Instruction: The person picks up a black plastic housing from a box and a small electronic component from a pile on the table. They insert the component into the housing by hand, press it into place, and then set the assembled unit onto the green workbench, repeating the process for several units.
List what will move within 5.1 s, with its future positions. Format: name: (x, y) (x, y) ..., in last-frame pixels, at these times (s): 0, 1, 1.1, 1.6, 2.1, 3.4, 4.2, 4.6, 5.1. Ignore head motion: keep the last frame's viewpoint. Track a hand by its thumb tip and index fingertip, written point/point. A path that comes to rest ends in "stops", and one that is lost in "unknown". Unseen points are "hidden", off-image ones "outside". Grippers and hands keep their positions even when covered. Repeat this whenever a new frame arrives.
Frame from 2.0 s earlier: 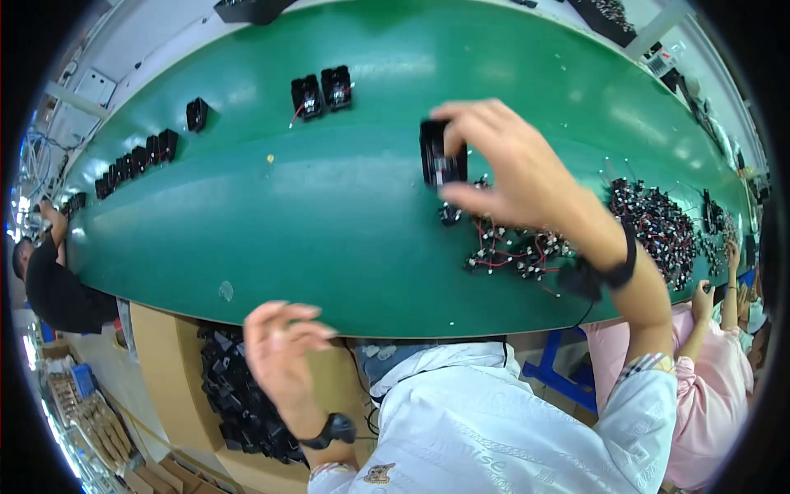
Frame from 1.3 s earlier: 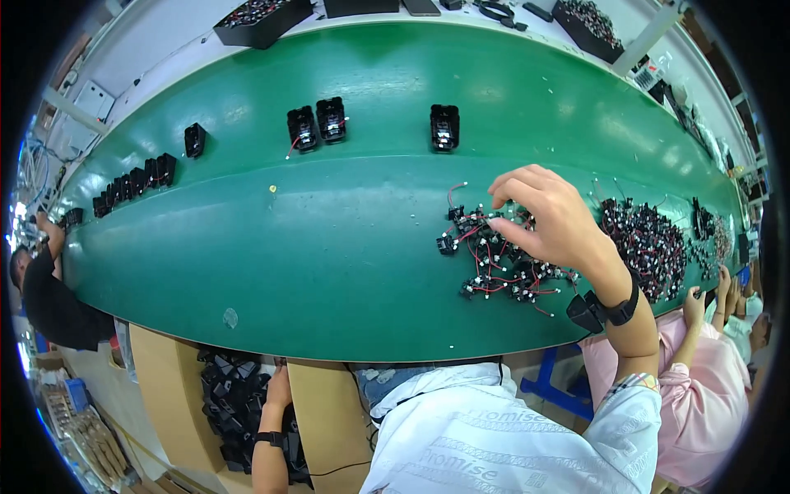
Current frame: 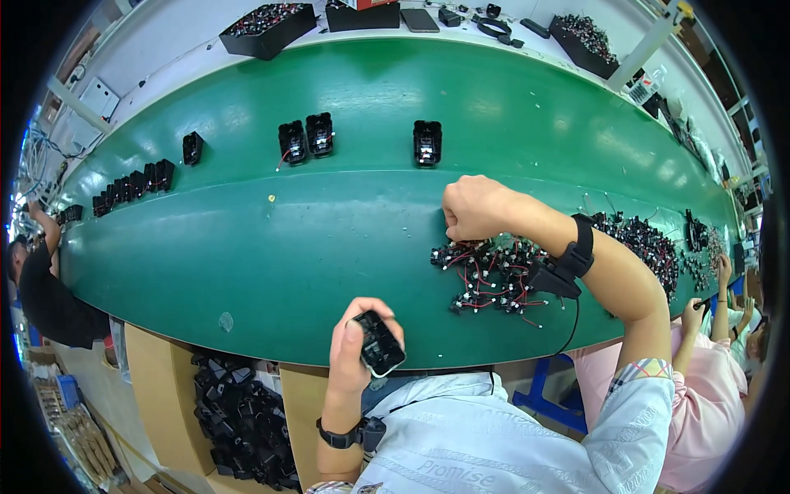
black plastic housing: (378, 343) (408, 324) (406, 328) (403, 328) (406, 311) (404, 326) (450, 155) (440, 152) (440, 152)
small component with red wire: hidden (443, 319) (440, 324) (446, 328) (432, 329) (411, 338) (449, 162) (439, 158) (439, 158)
left hand: (348, 323)/(386, 313) (438, 312)/(435, 309) (437, 315)/(434, 317) (395, 292)/(430, 292) (383, 297)/(409, 273) (362, 309)/(416, 299) (220, 360)/(228, 352) (285, 388)/(264, 369) (304, 412)/(299, 393)
right hand: (458, 229)/(463, 223) (452, 326)/(452, 313) (452, 331)/(450, 317) (457, 335)/(459, 326) (443, 340)/(451, 334) (422, 346)/(426, 338) (462, 173)/(456, 151) (456, 156)/(466, 137) (474, 257)/(467, 236)

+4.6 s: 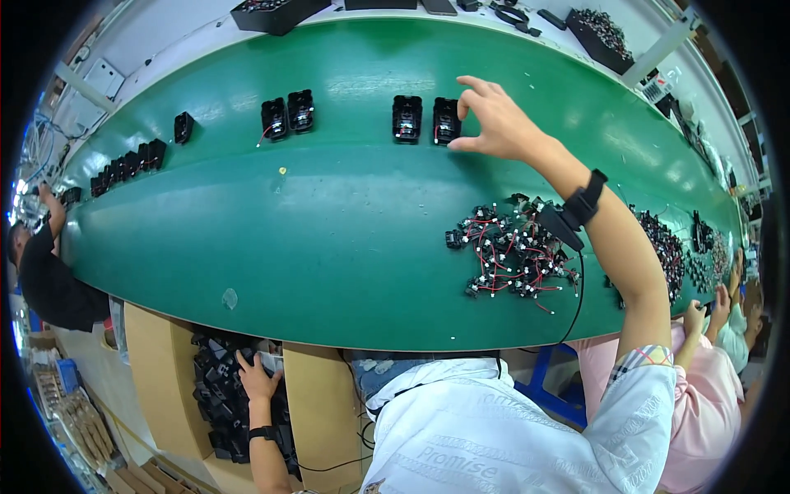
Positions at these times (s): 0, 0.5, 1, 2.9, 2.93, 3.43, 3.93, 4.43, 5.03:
black plastic housing: hidden hidden hidden (436, 320) (438, 322) (445, 328) (440, 321) (454, 309) (448, 296)
small component with red wire: hidden hidden hidden (462, 297) (461, 298) (476, 287) (459, 341) (456, 335) (446, 304)
left hand: (279, 375)/(257, 355) (298, 399)/(293, 379) (276, 386)/(263, 374) (439, 313)/(439, 286) (442, 312)/(441, 287) (470, 340)/(456, 267) (463, 339)/(436, 263) (448, 334)/(447, 266) (457, 309)/(433, 256)
right hand: (459, 133)/(470, 113) (477, 241)/(469, 219) (515, 209)/(500, 176) (471, 305)/(483, 296) (471, 305)/(480, 295) (480, 300)/(488, 271) (475, 333)/(474, 330) (467, 332)/(462, 328) (460, 311)/(466, 304)

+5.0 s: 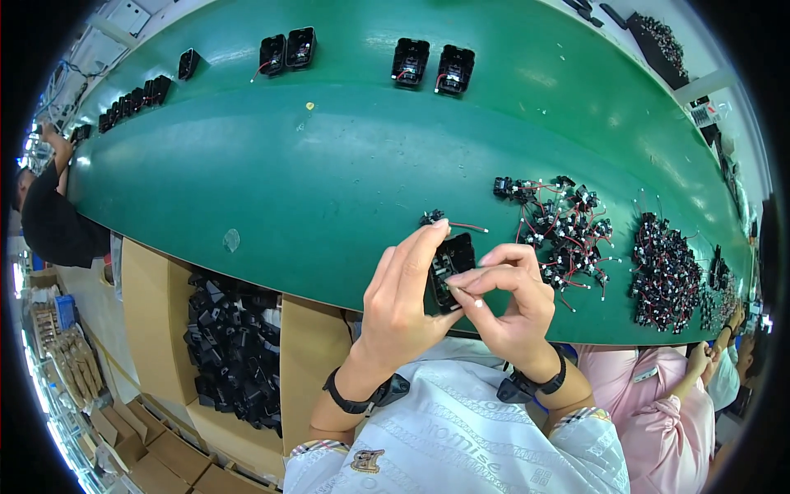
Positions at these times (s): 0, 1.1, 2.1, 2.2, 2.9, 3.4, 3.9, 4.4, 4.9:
black plastic housing: (453, 270) (450, 254) (486, 75) stops
black plastic housing: hidden hidden hidden hidden (266, 281) (458, 289) (479, 283) (487, 271) (539, 117)
small component with red wire: (448, 279) (447, 263) (485, 80) stops
small component with red wire: hidden hidden hidden hidden (537, 181) (496, 285) (502, 297) (485, 285) (536, 124)
left hand: (460, 289)/(442, 220) (460, 283)/(420, 195) (285, 336)/(282, 323) (284, 337)/(280, 323) (280, 277)/(259, 245) (469, 298)/(447, 238) (488, 318)/(459, 244) (489, 300)/(474, 236) (292, 276)/(265, 248)
right hand: (462, 292)/(471, 286) (450, 294)/(441, 208) (518, 138)/(520, 93) (525, 156)/(525, 114) (534, 176)/(527, 174) (489, 305)/(493, 289) (496, 306)/(512, 296) (494, 303)/(495, 276) (533, 155)/(536, 127)

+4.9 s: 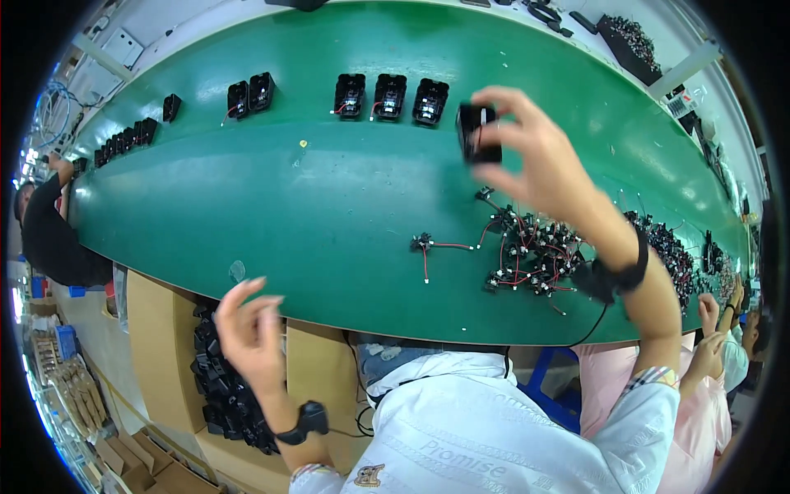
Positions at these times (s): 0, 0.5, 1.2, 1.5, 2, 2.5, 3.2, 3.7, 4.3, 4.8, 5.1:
black plastic housing: (479, 133) (459, 101) (452, 107) stops
black plastic housing: hidden hidden hidden (240, 330) (357, 299) (407, 287) (467, 294) (473, 293) (475, 292) (478, 295) (455, 310)
small component with red wire: (479, 141) (458, 108) (453, 111) stops
small component with red wire: (485, 194) (485, 194) (485, 194) (485, 194) (485, 194) (500, 167) (492, 313) (485, 310) (489, 299) (507, 288) (489, 304)
left hand: (270, 308)/(243, 284) (283, 349)/(258, 326) (275, 333)/(259, 324) (229, 326)/(221, 309) (372, 320)/(339, 305) (394, 308)/(402, 251) (498, 324)/(460, 255) (500, 315)/(469, 257) (499, 302)/(471, 264) (504, 324)/(468, 244) (416, 320)/(464, 271)
right hand: (488, 172)/(487, 144) (459, 130)/(461, 109) (462, 124)/(448, 83) (480, 126)/(453, 85) (493, 160)/(476, 132) (507, 169)/(500, 162) (498, 314)/(508, 305) (488, 311)/(504, 305) (492, 297)/(506, 299) (513, 287)/(525, 284) (495, 302)/(506, 295)

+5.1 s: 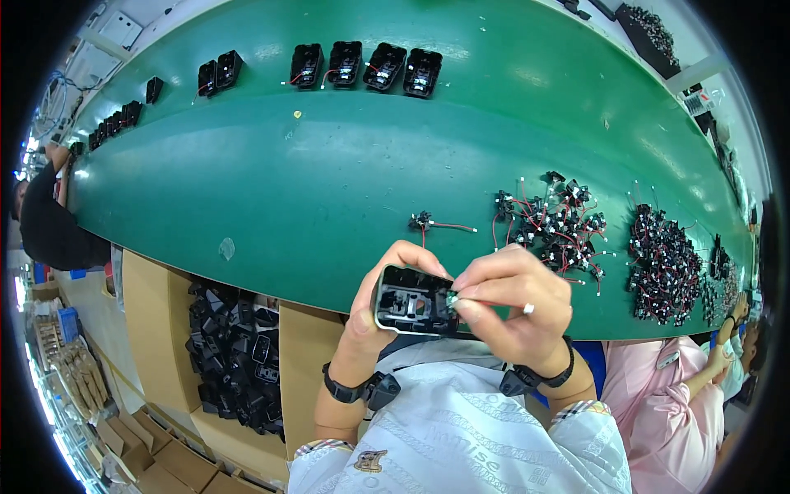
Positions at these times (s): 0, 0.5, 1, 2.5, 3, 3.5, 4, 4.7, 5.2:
black plastic housing: (416, 303) (426, 285) (433, 276) (460, 81) stops
black plastic housing: hidden hidden hidden (258, 305) (425, 257) (462, 256) (473, 278) (480, 271) (480, 265)
small component with red wire: (452, 300) (434, 299) (435, 295) (459, 87) stops
small component with red wire: (421, 221) (421, 221) hidden hidden (477, 203) (509, 258) (504, 297) (492, 295) (488, 282)
left hand: (351, 316)/(431, 258) (358, 268)/(438, 258) (378, 236)/(452, 249) (265, 311)/(258, 300) (425, 271)/(424, 261) (458, 277)/(442, 233) (457, 292)/(464, 239) (457, 273)/(462, 230) (458, 267)/(462, 226)
right hand: (459, 299)/(470, 293) (440, 305)/(446, 299) (441, 312)/(441, 280) (477, 248)/(456, 222) (481, 213)/(462, 186) (533, 278)/(504, 240) (507, 305)/(518, 294) (494, 297)/(500, 297) (488, 287)/(502, 288)

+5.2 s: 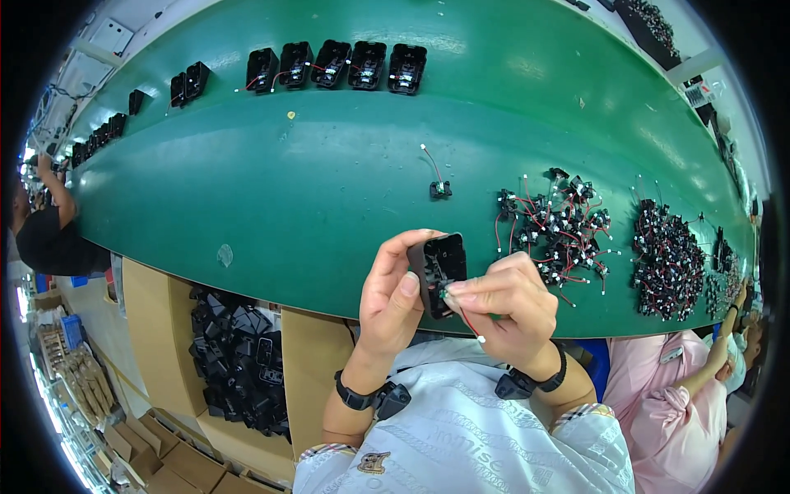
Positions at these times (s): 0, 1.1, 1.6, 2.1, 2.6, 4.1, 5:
black plastic housing: (439, 274) (482, 95) (447, 71) stops
black plastic housing: hidden hidden hidden hidden (220, 331) (475, 260) (455, 282)
small component with red wire: (447, 295) (483, 104) (447, 77) stops
small component with red wire: (439, 189) (439, 189) (439, 189) (455, 183) (516, 226) (482, 268) (451, 284)
left hand: (414, 277)/(423, 230) (208, 323)/(206, 311) (295, 318)/(289, 303) (277, 293)/(254, 284) (235, 324)/(216, 315) (484, 282)/(466, 213) (468, 309)/(441, 213)
right hand: (451, 298)/(464, 302) (476, 128)/(466, 53) (459, 108)/(458, 60) (464, 197)/(460, 183) (525, 238)/(518, 223) (493, 273)/(508, 272) (478, 315)/(454, 263)

